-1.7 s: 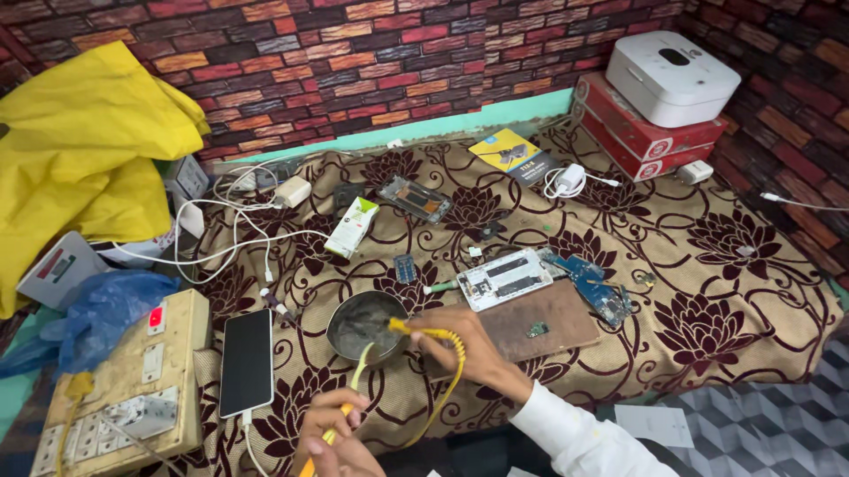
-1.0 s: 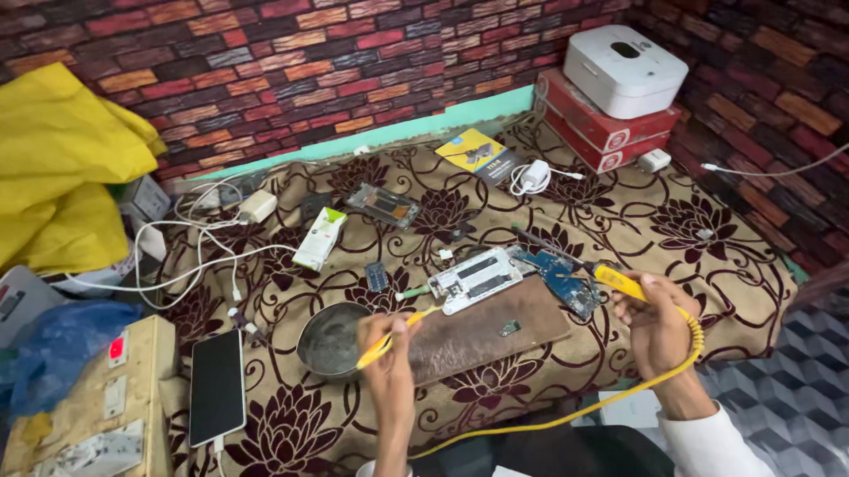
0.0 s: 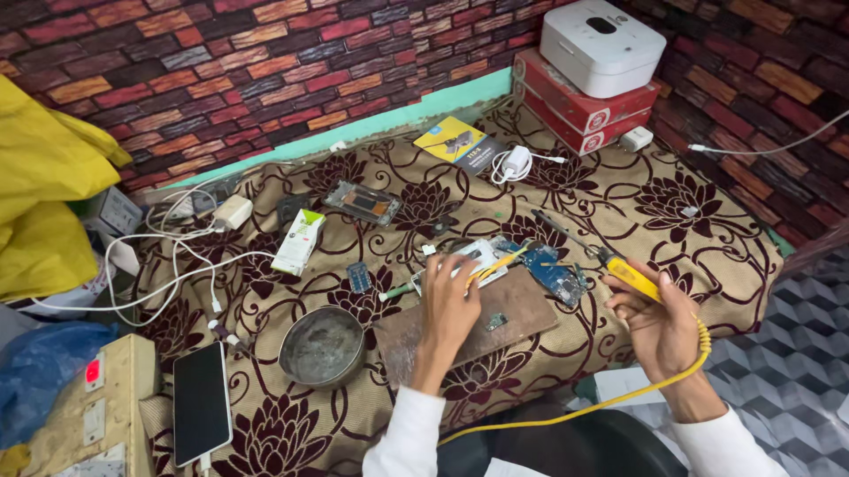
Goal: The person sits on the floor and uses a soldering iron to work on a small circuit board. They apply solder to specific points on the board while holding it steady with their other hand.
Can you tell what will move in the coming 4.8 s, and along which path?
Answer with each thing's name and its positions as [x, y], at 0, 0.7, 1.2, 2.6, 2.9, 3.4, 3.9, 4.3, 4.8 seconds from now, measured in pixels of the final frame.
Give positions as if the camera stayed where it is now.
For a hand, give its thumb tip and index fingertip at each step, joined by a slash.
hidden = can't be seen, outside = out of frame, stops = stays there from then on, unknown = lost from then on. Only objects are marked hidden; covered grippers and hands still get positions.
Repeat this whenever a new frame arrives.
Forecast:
yellow soldering iron: [621, 268] [603, 301] [585, 308] [569, 337] [561, 337] [552, 341] [533, 329] [529, 325] [520, 321]
green and white pen-shaped tool: [395, 291] [395, 291] hidden [439, 316] stops
left hand: [475, 282]/[479, 266] [459, 353]/[462, 339] [397, 297]/[396, 278] [441, 313]/[445, 310] stops
right hand: [666, 278]/[629, 265] [615, 300]/[610, 293] [600, 304]/[595, 305] [574, 332]/[580, 343] [565, 331]/[572, 343] [553, 335]/[564, 344] [536, 331]/[546, 336] [528, 326]/[542, 328] [516, 321]/[536, 324]

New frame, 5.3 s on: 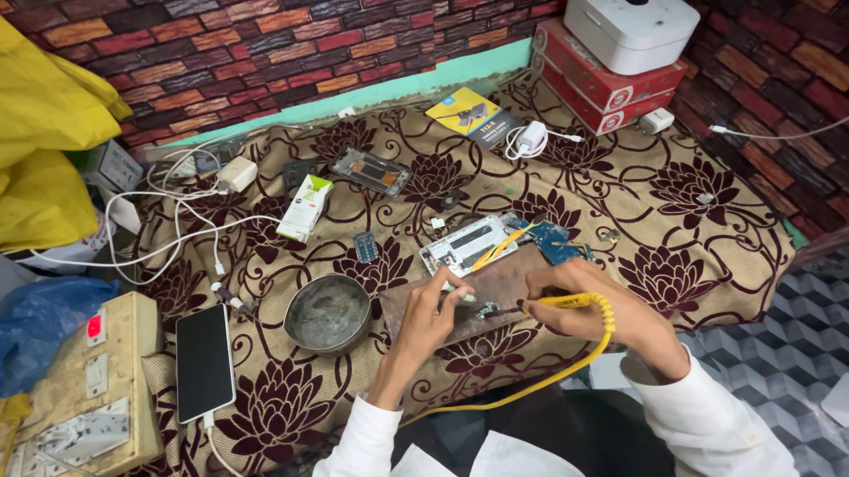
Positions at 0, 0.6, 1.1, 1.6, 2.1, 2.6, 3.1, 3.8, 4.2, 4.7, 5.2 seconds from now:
yellow soldering iron: [536, 305] [536, 292] [537, 300] [558, 316] [583, 319] [563, 339] [561, 340] [558, 339] [556, 337] [543, 336] [551, 323]
right hand: [536, 312]/[540, 302] [535, 280]/[551, 286] [536, 295]/[549, 297] [559, 317]/[570, 319] [587, 323]/[590, 315] [566, 336]/[576, 340] [562, 338]/[572, 344] [560, 336]/[570, 342] [558, 334]/[568, 343] [540, 344]/[549, 343] [557, 325]/[561, 325]

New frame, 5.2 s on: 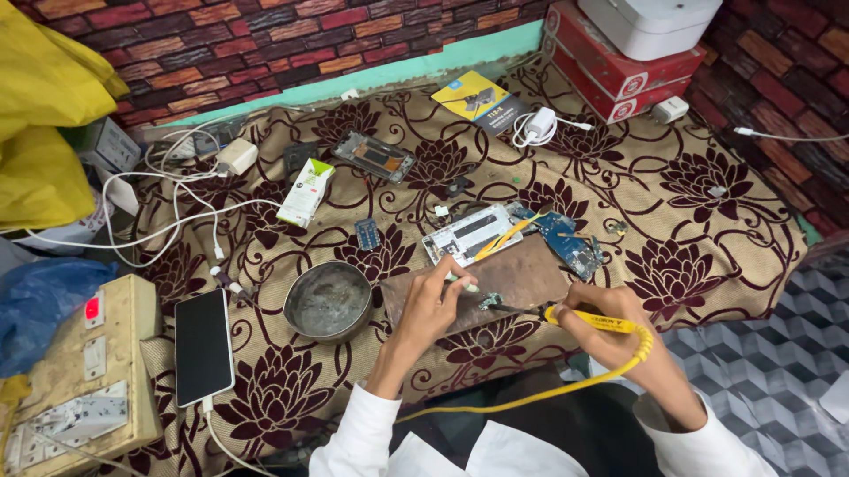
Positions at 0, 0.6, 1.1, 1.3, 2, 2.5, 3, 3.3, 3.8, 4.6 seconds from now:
yellow soldering iron: [558, 314] [573, 310] [644, 259] [655, 260] [625, 244] [590, 254] [561, 283] [573, 290] [603, 335] [609, 348]
large blue circuit board: [576, 253] [576, 253] [576, 253] [576, 253] [576, 253] [568, 242] [533, 262] [516, 279] stops
right hand: [564, 316]/[569, 316] [580, 312]/[582, 315] [651, 261]/[648, 261] [658, 258]/[662, 262] [611, 257]/[611, 243] [583, 274]/[580, 260] [554, 302]/[553, 290] [554, 304]/[562, 292] [600, 346]/[590, 332] [612, 355]/[596, 345]

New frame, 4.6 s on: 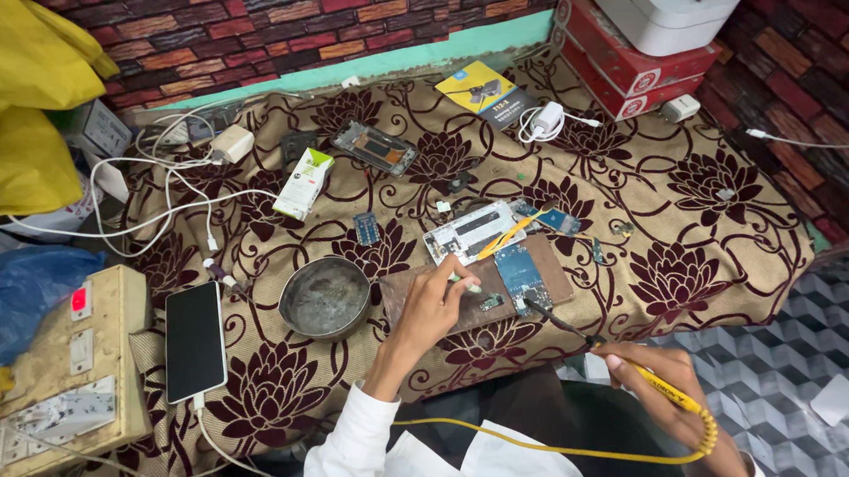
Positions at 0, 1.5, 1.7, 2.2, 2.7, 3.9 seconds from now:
yellow soldering iron: [613, 354] [594, 310] [588, 295] [575, 284] [613, 332] [575, 340]
right hand: [617, 361]/[600, 350] [588, 308]/[590, 316] [591, 294]/[581, 289] [575, 282]/[567, 285] [624, 348]/[604, 339] [580, 340]/[587, 343]

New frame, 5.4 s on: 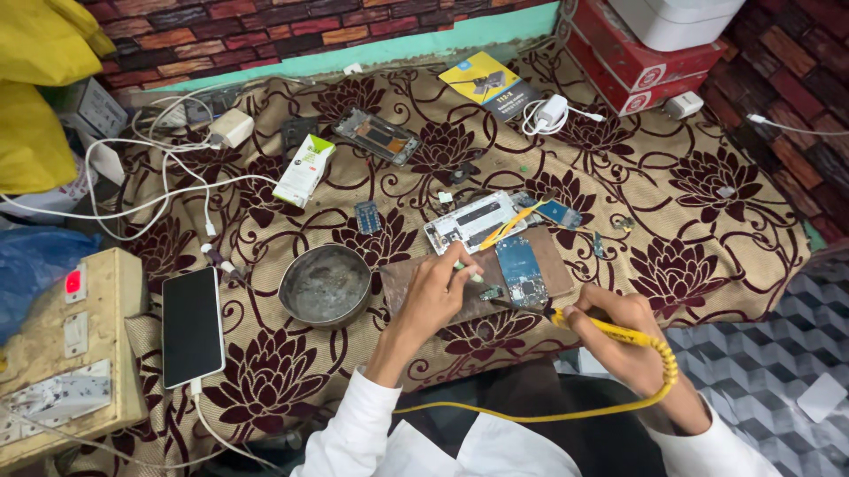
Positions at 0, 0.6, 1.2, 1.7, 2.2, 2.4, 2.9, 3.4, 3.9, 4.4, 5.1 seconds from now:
yellow soldering iron: [565, 318] [563, 314] [551, 301] [548, 291] stops
right hand: [570, 315]/[586, 325] [568, 312]/[580, 323] [561, 298]/[568, 307] [552, 284]/[566, 291] [547, 292]/[564, 299] [544, 294]/[562, 297] [545, 298]/[561, 297] [550, 284]/[565, 292] [545, 296]/[557, 294] [545, 288]/[562, 296] [547, 286]/[559, 293]

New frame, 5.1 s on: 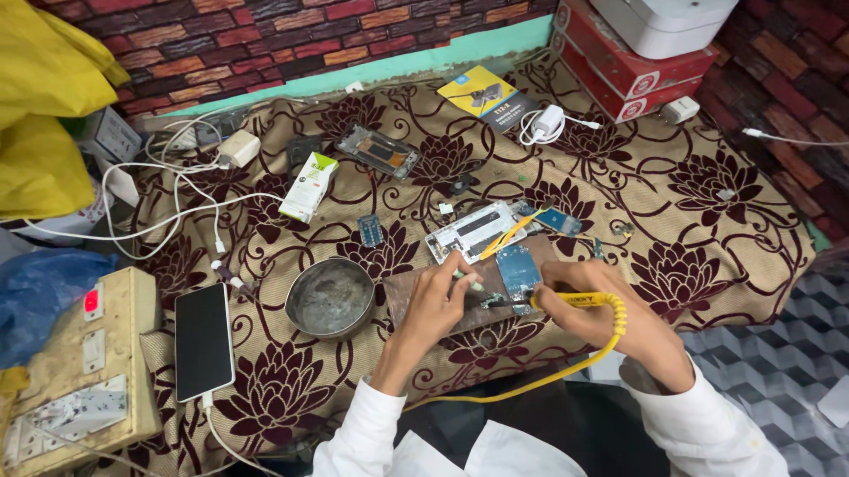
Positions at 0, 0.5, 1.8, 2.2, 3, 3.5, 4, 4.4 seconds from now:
yellow soldering iron: [544, 301] [544, 302] [545, 301] [546, 297] [567, 318] [558, 315] [546, 311] [547, 300]
right hand: [541, 294]/[553, 301] [538, 301]/[551, 304] [539, 302]/[552, 300] [544, 289]/[564, 297] [571, 313]/[584, 323] [561, 316]/[571, 321] [541, 311]/[557, 311] [544, 292]/[561, 301]

